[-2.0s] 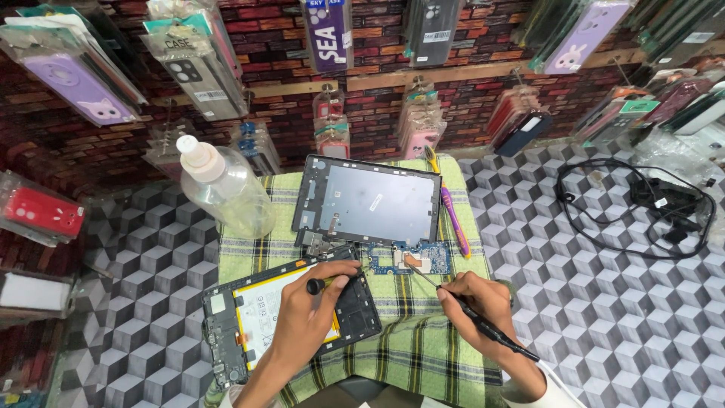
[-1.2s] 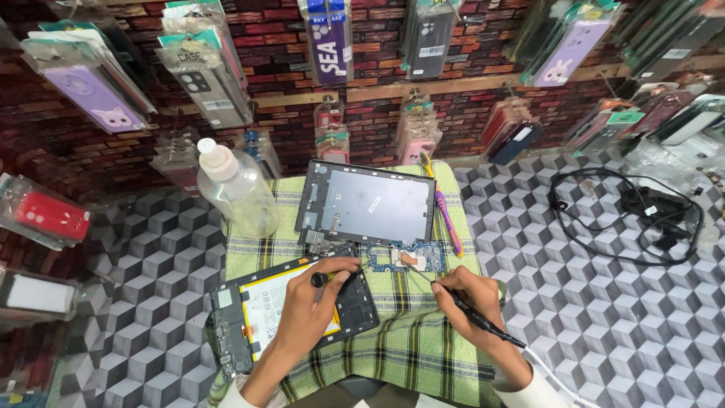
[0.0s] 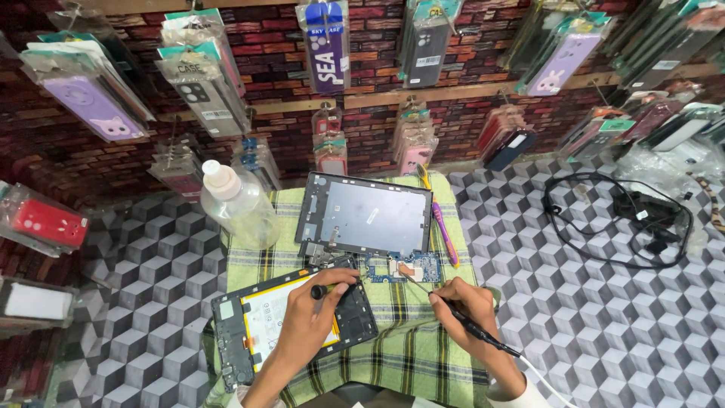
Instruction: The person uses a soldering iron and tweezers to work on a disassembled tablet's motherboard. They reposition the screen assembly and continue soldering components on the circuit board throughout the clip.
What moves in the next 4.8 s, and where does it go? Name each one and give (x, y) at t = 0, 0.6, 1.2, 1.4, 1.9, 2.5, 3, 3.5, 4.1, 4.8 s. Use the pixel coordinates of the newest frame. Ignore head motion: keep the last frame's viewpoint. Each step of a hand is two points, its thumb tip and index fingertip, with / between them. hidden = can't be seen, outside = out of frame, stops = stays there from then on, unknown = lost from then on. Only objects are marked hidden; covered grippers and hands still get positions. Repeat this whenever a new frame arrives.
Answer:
black soldering iron with white cord: (468, 324) (467, 322) (468, 322) (472, 321) (484, 323) (484, 321) (486, 319) (484, 313) (489, 290) (464, 297)
small black precision screwdriver: (328, 288) (328, 289) (328, 289) (328, 290) (330, 291) (329, 290) (326, 287) (325, 281) (323, 293) (325, 266)
left hand: (342, 286)/(349, 282) (341, 286)/(349, 283) (341, 287)/(348, 285) (342, 287)/(349, 283) (343, 288)/(349, 283) (343, 288)/(350, 284) (342, 283)/(349, 280) (340, 278)/(347, 273) (340, 287)/(347, 282) (321, 296)/(328, 274)
right hand: (434, 298)/(441, 299) (432, 298)/(439, 299) (433, 297)/(440, 300) (439, 294)/(446, 300) (451, 294)/(461, 300) (451, 292)/(459, 299) (452, 291)/(456, 296) (451, 288)/(454, 289) (455, 260)/(447, 248) (429, 279)/(431, 256)

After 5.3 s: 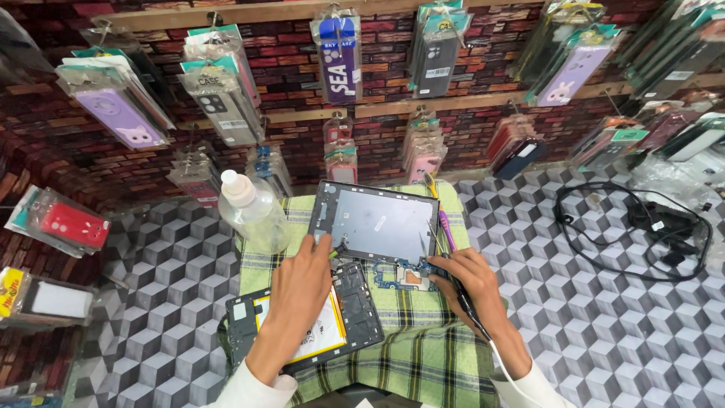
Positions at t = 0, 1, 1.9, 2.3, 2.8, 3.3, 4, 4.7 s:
black soldering iron with white cord: (464, 299) (463, 302) (450, 298) (460, 292) (478, 277) (480, 275) (479, 286) (451, 299)
small black precision screwdriver: (335, 252) (333, 216) (334, 210) (336, 207) (338, 209) (336, 211) (335, 211) (332, 199)
left hand: (323, 261)/(325, 240) (314, 224)/(316, 185) (319, 227)/(317, 191) (321, 225)/(320, 193) (321, 226)/(321, 191) (324, 222)/(320, 189) (323, 223)/(319, 184) (328, 219)/(316, 184)
right hand: (433, 278)/(434, 258) (434, 280)/(431, 258) (418, 291)/(419, 262) (434, 270)/(433, 251) (465, 260)/(461, 238) (464, 261)/(466, 236) (461, 272)/(463, 246) (426, 285)/(423, 264)

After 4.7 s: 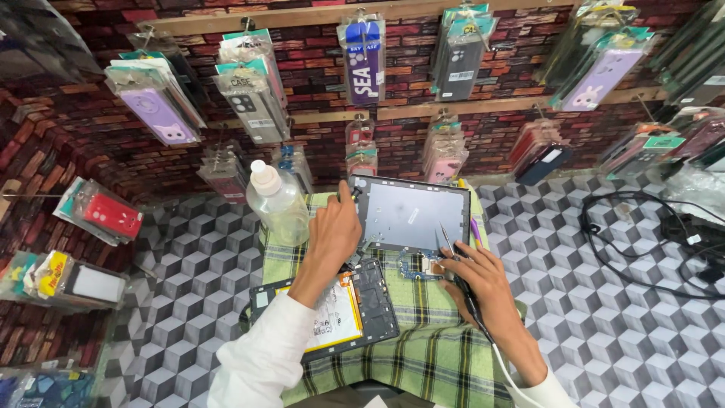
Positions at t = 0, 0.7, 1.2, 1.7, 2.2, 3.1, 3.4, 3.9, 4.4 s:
black soldering iron with white cord: (469, 299) (470, 299) (470, 298) (479, 306) (486, 305) (473, 317) (463, 313) (459, 311) (490, 310)
small black precision screwdriver: (353, 196) (352, 189) (356, 188) (356, 183) (354, 182) (331, 242) (329, 259) (333, 272) (330, 274)
black tablet screen frame with gray panel: (407, 215) (411, 212) (414, 211) (414, 208) (416, 208) (395, 268) (395, 276) (394, 279) (397, 283)
blue tablet motherboard: (433, 266) (434, 265) (437, 265) (440, 264) (452, 260) (427, 275) (420, 283) stops
left hand: (349, 215)/(339, 181) (351, 202)/(347, 198) (353, 203)/(350, 193) (355, 196)/(351, 187) (353, 193)/(350, 189) (332, 255)/(327, 241) (328, 271)/(326, 248) (326, 285)/(323, 252) (336, 281)/(326, 251)
right hand: (444, 284)/(442, 263) (442, 283)/(443, 263) (447, 279)/(446, 258) (454, 280)/(454, 263) (461, 275)/(464, 259) (444, 287)/(444, 272) (434, 299)/(429, 281) (431, 296)/(425, 279) (455, 280)/(450, 267)

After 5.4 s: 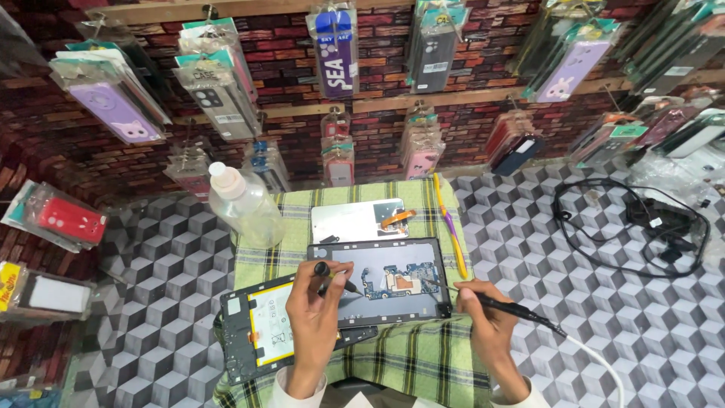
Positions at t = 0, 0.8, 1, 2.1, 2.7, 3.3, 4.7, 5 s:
black soldering iron with white cord: (505, 307) (498, 304) (495, 306) (494, 307) (489, 308) stops
left hand: (342, 274)/(337, 266) (335, 272)/(332, 267) (329, 274)/(326, 268) (323, 279)/(319, 274) (330, 278)/(327, 270) (327, 278)/(324, 270) stops

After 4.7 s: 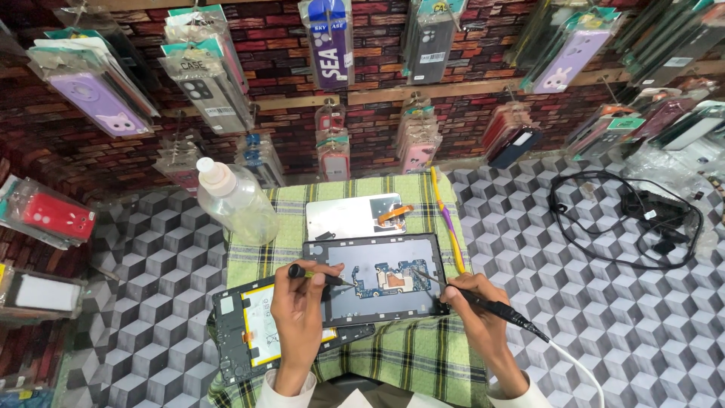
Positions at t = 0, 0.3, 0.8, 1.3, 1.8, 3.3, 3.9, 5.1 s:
black soldering iron with white cord: (487, 306) (487, 306) (485, 305) (487, 305) (483, 305) (477, 311) (466, 310) (465, 311)
small black precision screwdriver: (319, 277) (319, 276) (321, 276) (322, 278) (346, 277) (315, 290) (312, 292) (316, 303)
blue tablet motherboard: (392, 280) (392, 280) (392, 280) (392, 280) (391, 278) (372, 286) stops
left hand: (319, 275)/(316, 266) (320, 276)/(316, 266) (321, 275)/(317, 265) (321, 278)/(318, 270) (350, 279)/(348, 274) (319, 292)/(311, 285) (317, 294)/(309, 288) (323, 301)/(314, 297)
right hand: (450, 290)/(449, 290) (450, 291)/(449, 288) (447, 290)/(447, 289) (450, 290)/(449, 289) (446, 288)/(446, 286) (440, 297)/(439, 296) (430, 296)/(428, 294) (428, 296)/(428, 297)

